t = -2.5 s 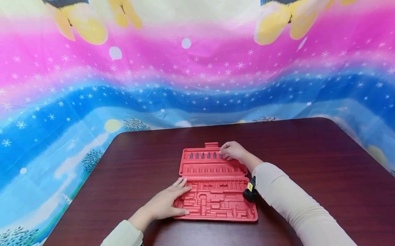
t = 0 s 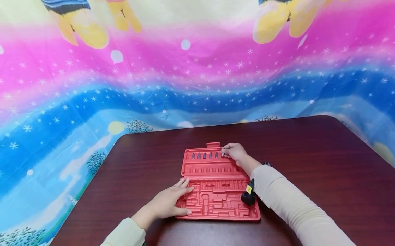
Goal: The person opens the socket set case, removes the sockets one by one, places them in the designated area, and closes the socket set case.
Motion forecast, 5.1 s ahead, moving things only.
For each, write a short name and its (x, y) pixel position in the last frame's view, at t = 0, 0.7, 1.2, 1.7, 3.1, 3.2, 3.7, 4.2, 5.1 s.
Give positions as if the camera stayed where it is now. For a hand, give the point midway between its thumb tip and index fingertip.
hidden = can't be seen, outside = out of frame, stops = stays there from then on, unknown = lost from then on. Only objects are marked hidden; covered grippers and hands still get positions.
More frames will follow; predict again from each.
small metal bit socket: (223, 154) (227, 153) (239, 153) (254, 155) (275, 167) stops
right hand: (225, 150) (229, 149) (240, 149) (256, 151) (276, 164) stops

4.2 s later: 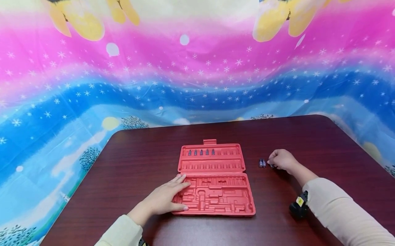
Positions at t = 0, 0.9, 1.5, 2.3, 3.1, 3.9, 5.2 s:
right hand: (271, 163) (271, 162) (272, 158) (254, 155) (229, 151) (213, 145) (213, 144)

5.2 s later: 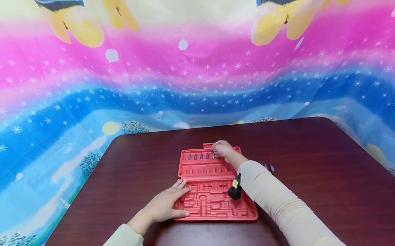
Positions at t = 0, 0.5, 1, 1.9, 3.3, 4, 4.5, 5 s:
small metal bit socket: (214, 156) (213, 156) (213, 154) (218, 152) (244, 154) (264, 154) (274, 156) (281, 161)
right hand: (213, 147) (212, 150) (213, 153) (218, 145) (245, 149) (266, 150) (276, 152) (283, 157)

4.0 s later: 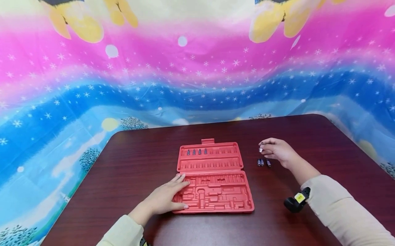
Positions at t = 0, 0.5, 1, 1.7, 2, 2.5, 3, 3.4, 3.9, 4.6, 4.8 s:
small metal bit socket: (260, 150) (270, 152) (277, 156) (277, 162) stops
right hand: (263, 146) (272, 148) (279, 152) (278, 158) (278, 158) (278, 160) (277, 161) (276, 160) (278, 157) (266, 153) (259, 153)

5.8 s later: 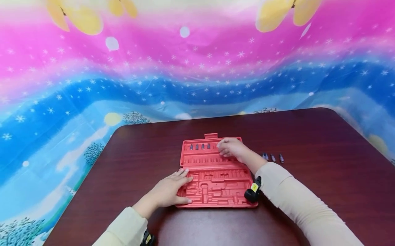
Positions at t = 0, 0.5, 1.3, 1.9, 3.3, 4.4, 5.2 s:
small metal bit socket: (209, 147) (209, 147) (208, 146) (208, 146) (211, 144) (242, 144) (274, 146)
right hand: (220, 146) (213, 142) (207, 141) (206, 143) (213, 140) (243, 141) (276, 141)

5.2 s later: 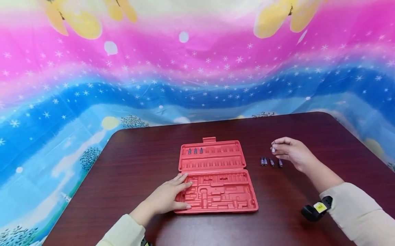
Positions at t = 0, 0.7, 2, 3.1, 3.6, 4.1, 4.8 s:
small metal bit socket: (273, 150) (288, 155) (289, 164) stops
right hand: (275, 145) (291, 151) (289, 161) stops

